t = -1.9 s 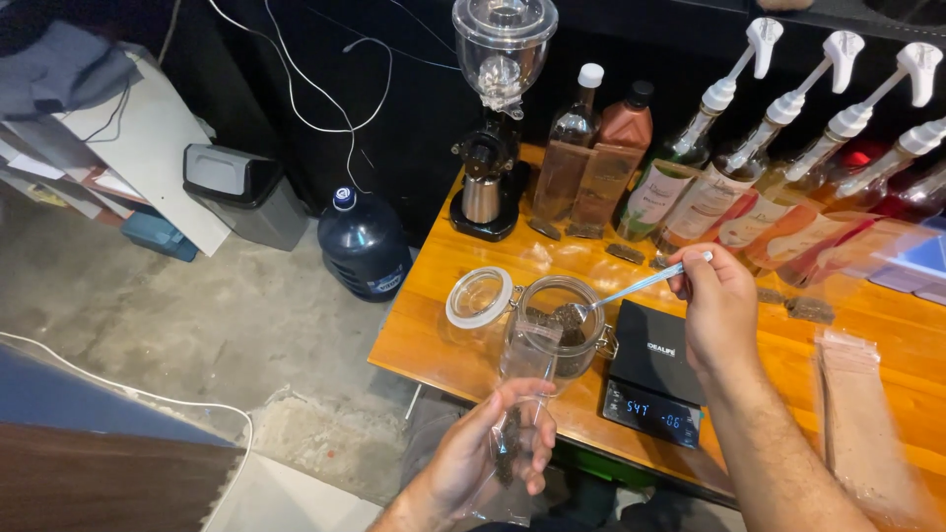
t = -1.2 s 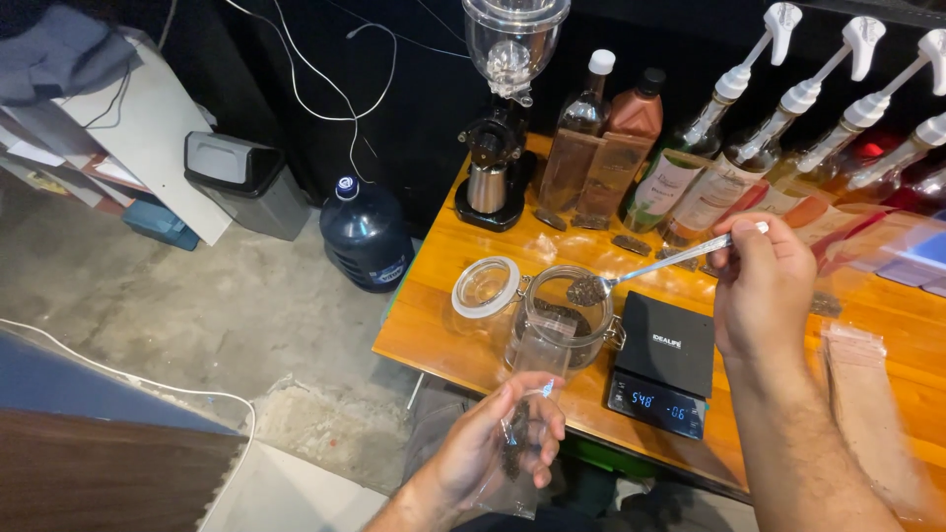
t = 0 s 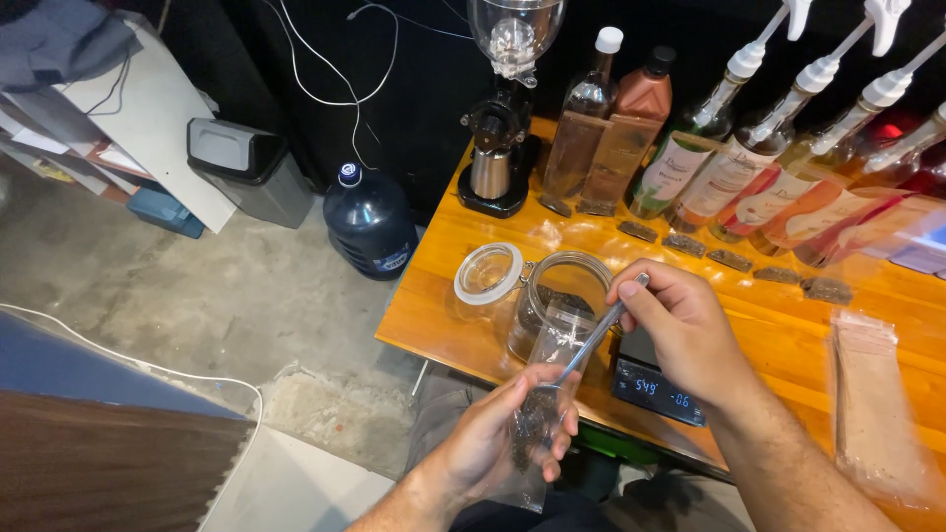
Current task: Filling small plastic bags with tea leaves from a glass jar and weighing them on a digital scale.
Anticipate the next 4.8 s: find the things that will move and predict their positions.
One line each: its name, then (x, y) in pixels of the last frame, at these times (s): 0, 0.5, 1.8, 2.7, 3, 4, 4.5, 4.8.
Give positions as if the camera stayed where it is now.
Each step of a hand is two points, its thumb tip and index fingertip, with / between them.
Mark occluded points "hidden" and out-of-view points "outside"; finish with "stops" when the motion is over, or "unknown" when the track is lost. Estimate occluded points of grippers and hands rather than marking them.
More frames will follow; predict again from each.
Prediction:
long metal spoon: (591, 340) (598, 331) (616, 267) (655, 259) (669, 252) (610, 313) (626, 276) (601, 299)
right hand: (623, 284)/(609, 305) (634, 275)/(617, 293) (652, 236)/(639, 245) (716, 217)/(699, 228) (741, 211)/(726, 219) (653, 262)/(635, 278) (672, 241)/(655, 248) (615, 276)/(601, 289)

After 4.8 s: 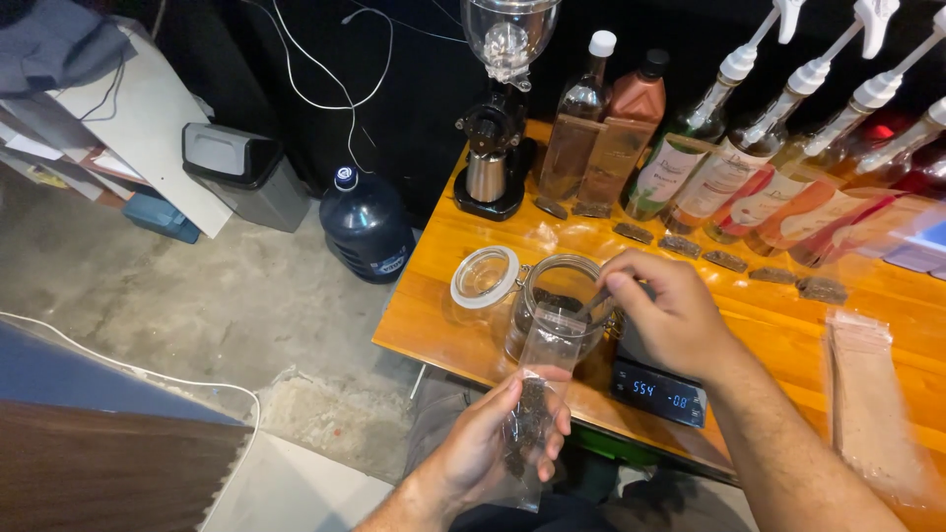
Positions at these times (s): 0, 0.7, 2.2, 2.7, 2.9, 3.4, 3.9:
long metal spoon: (597, 300) (669, 255) (556, 282) stops
small clear plastic bag: (537, 406) (538, 405) (557, 404) (710, 392) (723, 405) (802, 389) (766, 327)
left hand: (522, 381)/(568, 378) (522, 381)/(566, 379) (550, 383)/(592, 378) (689, 451)/(708, 426) (715, 458)/(726, 435) (610, 472)/(623, 460) (574, 453)/(578, 445)
right hand: (611, 277)/(597, 290) (737, 218)/(722, 226) (629, 347)/(613, 331) (768, 389)/(797, 396) (744, 423)/(745, 419) (817, 380)/(835, 373) (752, 313)/(762, 314)

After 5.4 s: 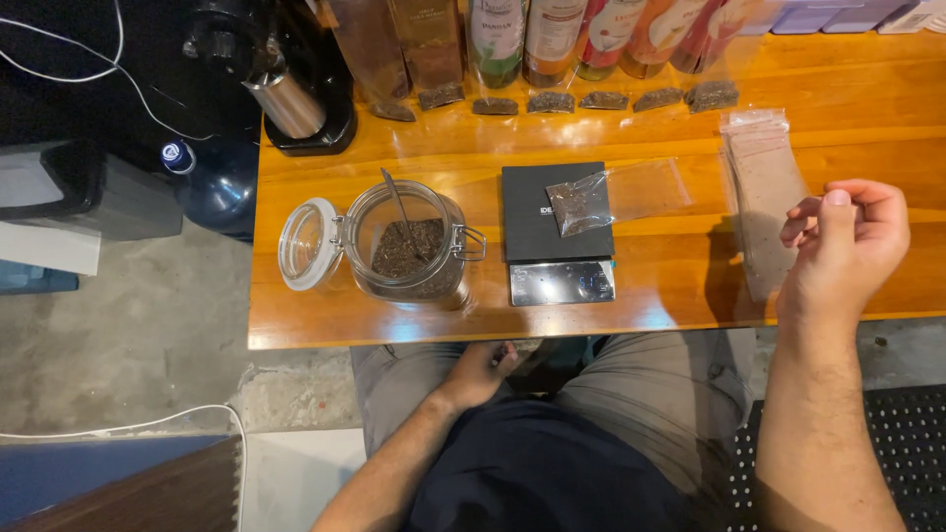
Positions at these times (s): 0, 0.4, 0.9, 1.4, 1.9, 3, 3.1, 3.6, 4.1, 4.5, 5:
small clear plastic bag: (613, 197) (613, 197) (613, 197) (613, 197) (748, 84) (706, 206) (761, 181) (704, 208) (688, 226) (693, 216) (691, 239)
left hand: (516, 352)/(512, 363) (514, 354)/(512, 364) (514, 352)/(511, 365) (518, 353)/(516, 361) (509, 355)/(507, 364) (519, 356)/(519, 360) (521, 356)/(522, 363) (590, 380)/(603, 370) (630, 282)/(640, 261) (633, 270)/(642, 249) (634, 274)/(640, 259)
right hand: (836, 193)/(840, 193) (825, 192)/(830, 192) (737, 216)/(751, 203) (655, 231)/(649, 195) (744, 117)/(736, 101) (726, 214)/(725, 210) (768, 189)/(772, 189) (739, 212)/(743, 207) (718, 221)/(726, 208) (713, 220)/(735, 189) (731, 242)/(721, 239)

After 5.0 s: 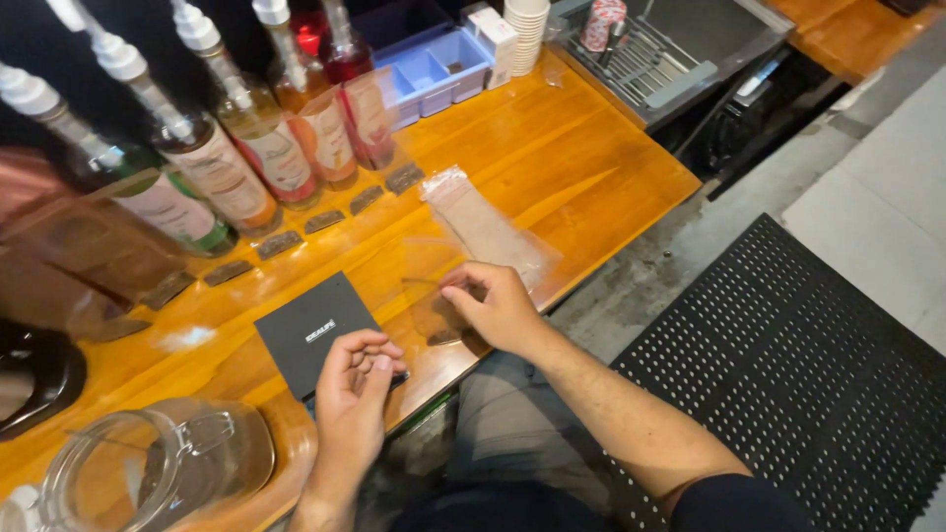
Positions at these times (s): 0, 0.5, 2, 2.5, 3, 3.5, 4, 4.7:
small clear plastic bag: (436, 293) (443, 279) (429, 318) (391, 287) (369, 173) (355, 152) (355, 150) (348, 158)
left hand: (383, 356)/(385, 341) (395, 357)/(396, 341) (427, 372)/(430, 356) (377, 400)/(355, 361) (331, 459)/(330, 446) (340, 452)/(337, 442) stops
right hand: (444, 288)/(439, 288) (451, 276)/(445, 254) (438, 310)/(432, 303) (412, 269)/(418, 269) (377, 164)/(375, 166) (381, 148)/(376, 146) (375, 154)/(375, 147) (450, 152)/(450, 131)

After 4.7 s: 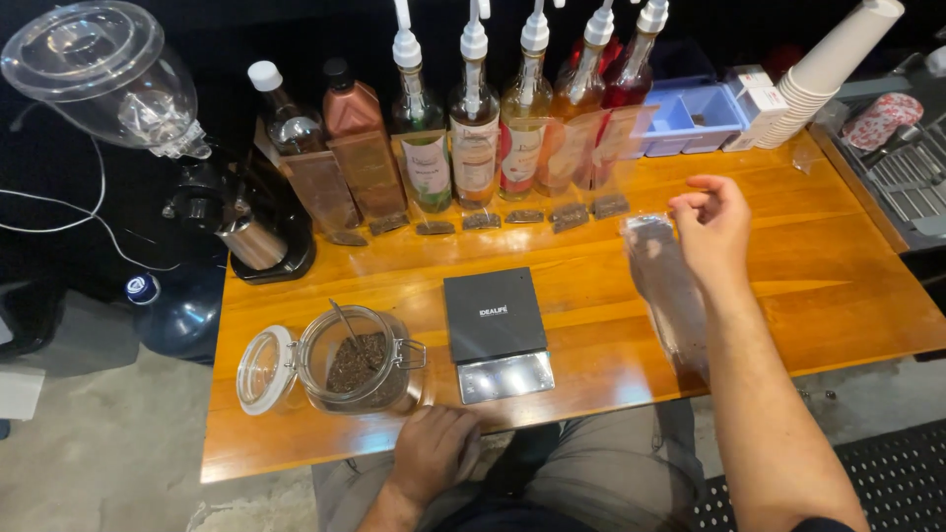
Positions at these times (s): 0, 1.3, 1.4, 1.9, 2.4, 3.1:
small clear plastic bag: hidden (506, 469) (495, 474) (460, 454) (388, 492) (351, 461)
left hand: (474, 424)/(476, 419) (486, 467)/(497, 434) (470, 454)/(491, 444) (439, 453)/(460, 443) (357, 479)/(379, 470) (377, 472)/(367, 480)
right hand: (680, 203)/(690, 185) (533, 462)/(540, 462) (522, 469)/(529, 470) (489, 474)/(488, 470) (437, 504)/(437, 498) (421, 319)/(414, 305)

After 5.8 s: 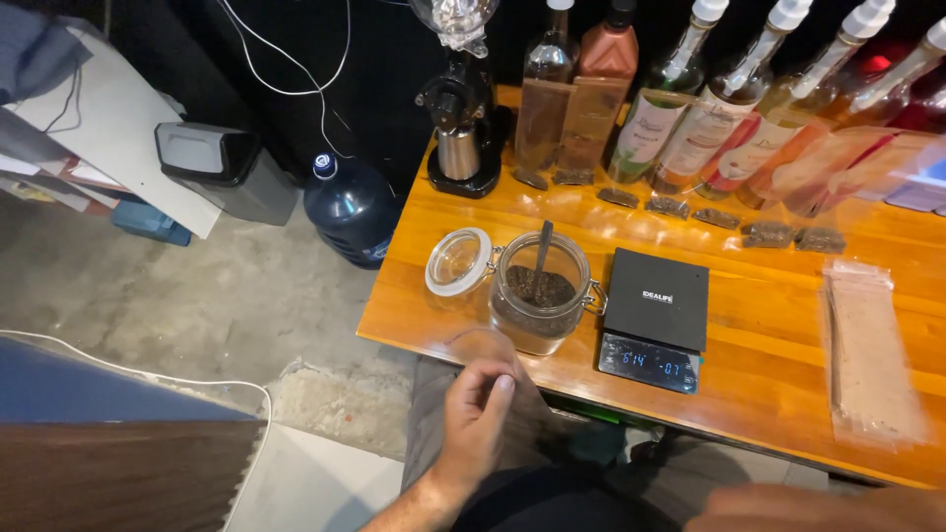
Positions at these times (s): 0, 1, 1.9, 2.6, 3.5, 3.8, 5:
long metal spoon: (541, 259) (541, 259) (541, 259) (541, 265) (615, 248) (627, 239) (599, 242)
small clear plastic bag: (488, 377) (486, 375) (479, 347) (485, 348) (504, 334) (509, 331) (518, 336)
left hand: (508, 377)/(515, 380) (491, 377)/(493, 383) (504, 382)/(497, 385) (504, 382)/(501, 375) (516, 377)/(512, 369) (519, 378)/(516, 367) (524, 377)/(527, 366)

